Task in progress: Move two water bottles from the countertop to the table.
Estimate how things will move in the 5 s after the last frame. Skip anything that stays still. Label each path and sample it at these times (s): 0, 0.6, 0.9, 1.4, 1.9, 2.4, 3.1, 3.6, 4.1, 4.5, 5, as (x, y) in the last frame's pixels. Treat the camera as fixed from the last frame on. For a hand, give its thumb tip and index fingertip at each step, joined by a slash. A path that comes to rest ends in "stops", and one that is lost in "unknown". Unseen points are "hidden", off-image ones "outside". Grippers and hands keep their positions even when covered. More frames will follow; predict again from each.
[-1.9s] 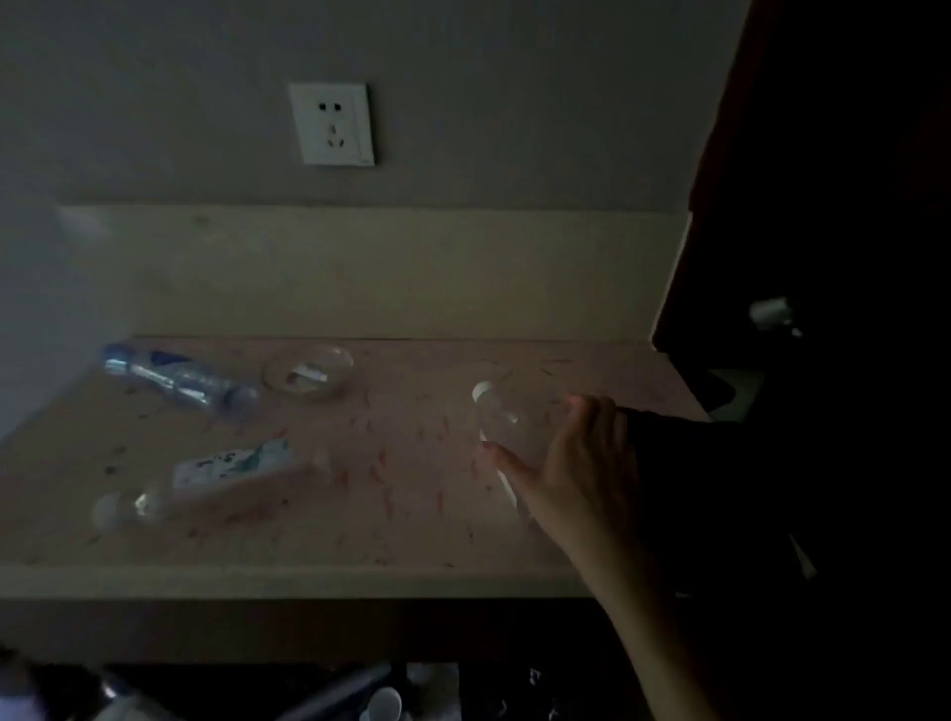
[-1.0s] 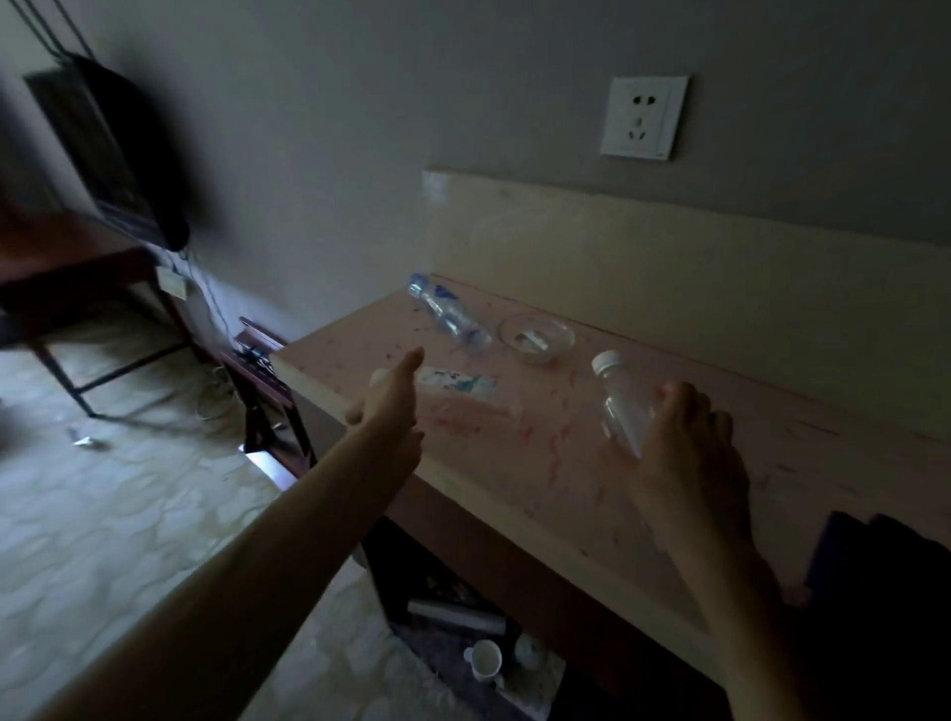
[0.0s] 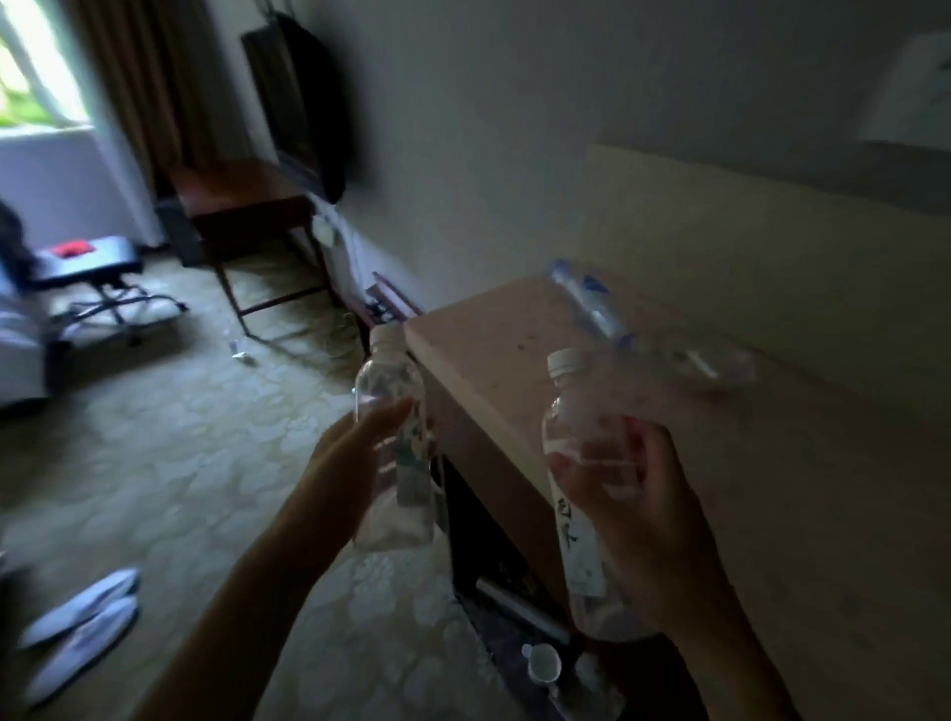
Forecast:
clear bottle with white cap: (594, 498) (281, 489) (240, 435) (182, 296) (150, 253) (127, 220) (132, 176) (186, 177) (219, 180) (223, 184) (224, 187)
clear bottle with white cap: (392, 443) (142, 515) (97, 457) (112, 332) (87, 281) (76, 242) (98, 181) (170, 171) (216, 174) stops
left hand: (409, 409)/(424, 406) (147, 483)/(163, 493) (100, 419)/(117, 438) (118, 307)/(123, 329) (88, 264)/(97, 280) (79, 229)/(83, 242) (105, 174)/(108, 182) (174, 171)/(179, 169) (218, 178)/(219, 172) (220, 183)/(224, 178) (184, 199)/(188, 203)
right hand: (548, 462)/(589, 420) (249, 467)/(296, 477) (214, 402)/(253, 433) (166, 278)/(188, 304) (137, 239)/(153, 256) (115, 205)/(138, 228) (124, 165)/(144, 180) (180, 169)/(198, 179) (216, 185)/(221, 177) (217, 185)/(228, 184) (188, 214)/(189, 214)

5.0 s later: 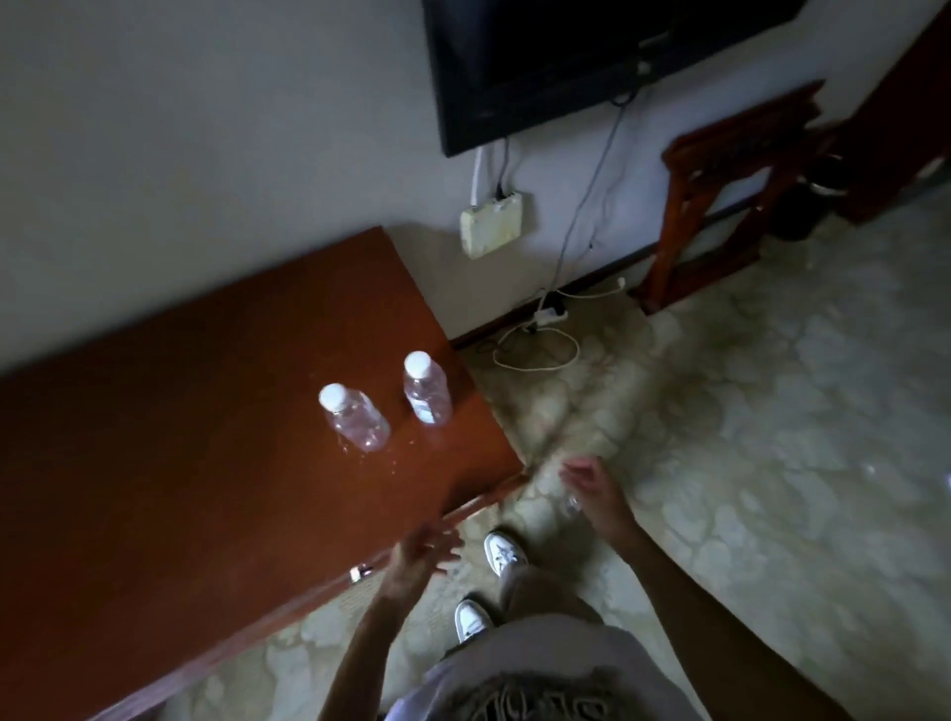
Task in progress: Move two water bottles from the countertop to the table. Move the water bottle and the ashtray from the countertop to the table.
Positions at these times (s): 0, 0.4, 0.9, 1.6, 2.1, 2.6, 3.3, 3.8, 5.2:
left hand: (457, 537)/(448, 538) (611, 519)/(602, 526) (703, 457)/(689, 463) outside outside outside outside outside outside
right hand: (560, 483)/(566, 472) outside (924, 540)/(919, 544) outside outside outside outside outside outside

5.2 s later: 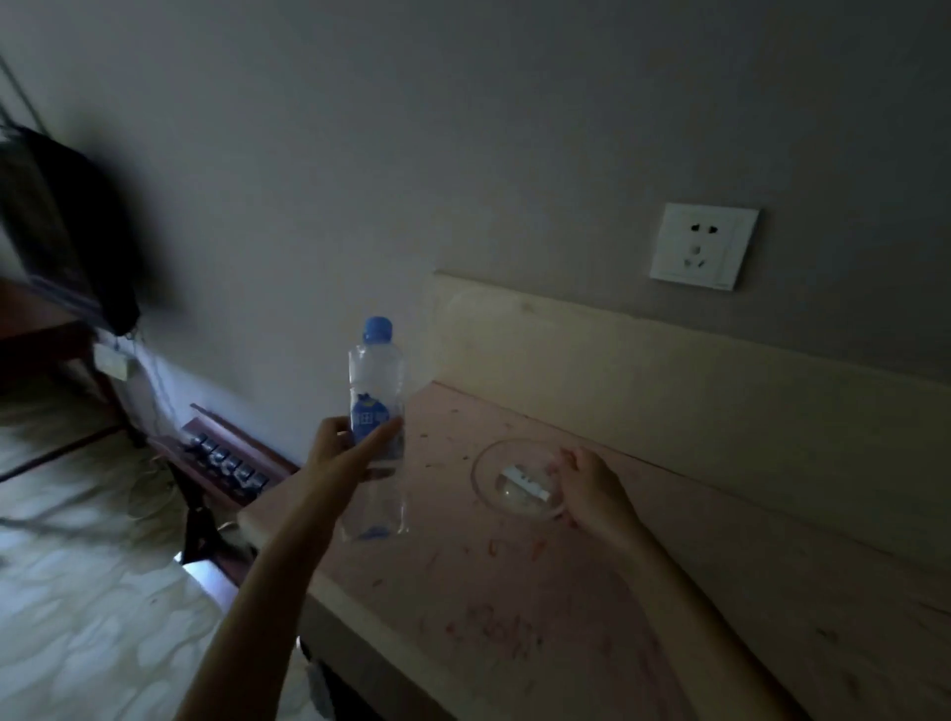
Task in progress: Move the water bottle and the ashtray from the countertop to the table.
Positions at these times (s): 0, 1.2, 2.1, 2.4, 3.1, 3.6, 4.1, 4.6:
water bottle with blue cap: (376, 431) outside outside outside outside outside outside outside
glass ashtray: (522, 479) outside outside outside outside outside outside outside
left hand: (394, 425)/(379, 429) outside outside outside outside outside outside outside
right hand: (557, 450)/(550, 464) outside outside outside outside outside outside outside

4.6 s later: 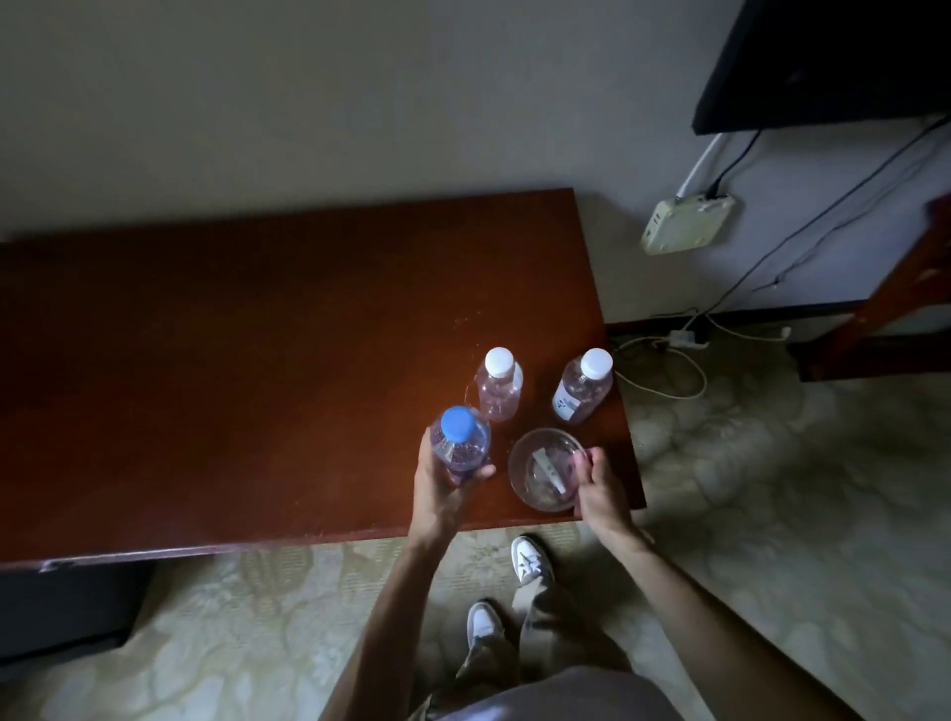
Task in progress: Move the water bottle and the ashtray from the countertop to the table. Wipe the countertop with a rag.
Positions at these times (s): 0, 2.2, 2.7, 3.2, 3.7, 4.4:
left hand: (494, 468)/(451, 431) outside outside unknown
right hand: (579, 455)/(578, 468) outside outside unknown

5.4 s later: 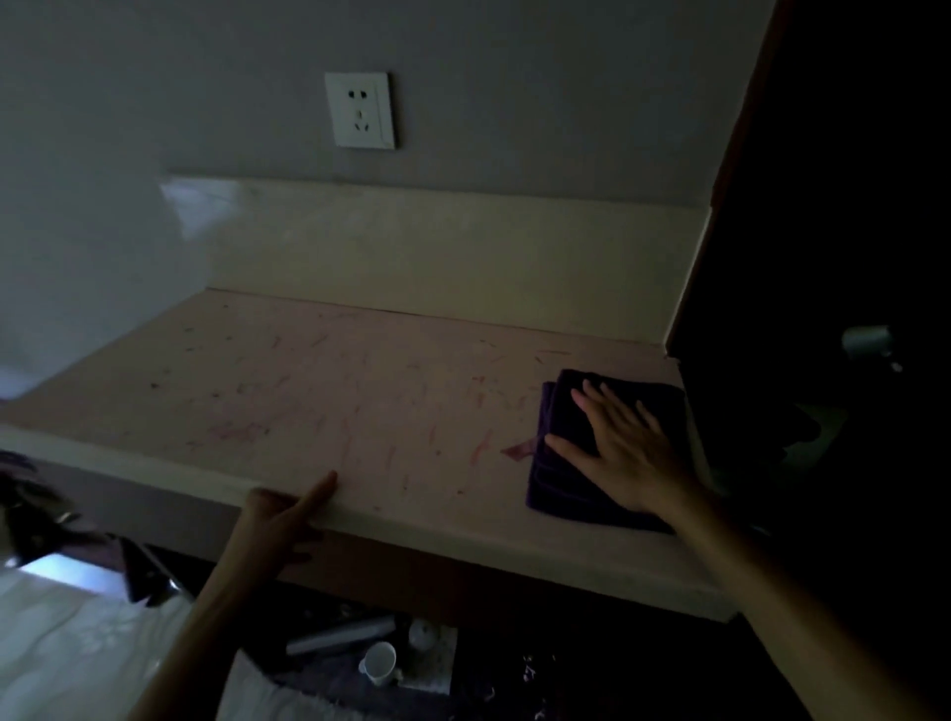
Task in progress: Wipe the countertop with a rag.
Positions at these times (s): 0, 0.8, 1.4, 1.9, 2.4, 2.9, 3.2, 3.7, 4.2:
folded purple rag: (609, 449) (477, 395) (525, 447) (419, 410) (579, 505) (378, 374) (439, 398) (633, 476) (425, 362)
left hand: (332, 480)/(332, 512) (330, 477)/(292, 500) (327, 469)/(265, 494) (337, 476)/(268, 490) (345, 477)/(258, 483) (343, 479)/(266, 472) (353, 485)/(271, 465) (365, 506)/(300, 486) (371, 518)/(292, 485)
right hand: (550, 435)/(574, 386) (433, 401)/(448, 359) (479, 463)/(477, 400) (384, 422)/(388, 377) (543, 520)/(527, 445) (335, 383)/(347, 348) (407, 411)/(407, 369) (599, 480)/(578, 420) (384, 373)/(392, 335)

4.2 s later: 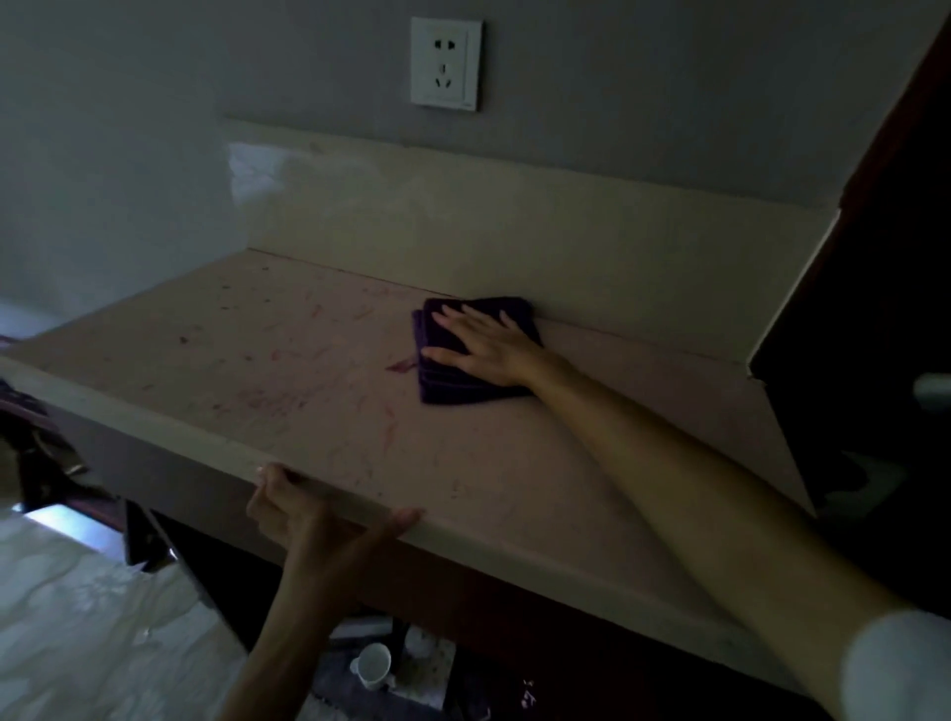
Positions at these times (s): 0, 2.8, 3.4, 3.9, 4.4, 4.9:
folded purple rag: (477, 349) (134, 324) (245, 379) (92, 327) (409, 379) (349, 307)
left hand: (408, 517)/(317, 468) (112, 394)/(1, 362) (143, 410)/(14, 364) (122, 399)/outside (141, 413)/(72, 353) (130, 403)/(87, 379)
right hand: (431, 356)/(441, 317) (56, 347)/(107, 299) (191, 404)/(233, 339) outside/(56, 304) (366, 395)/(407, 338) (289, 312)/(334, 276)

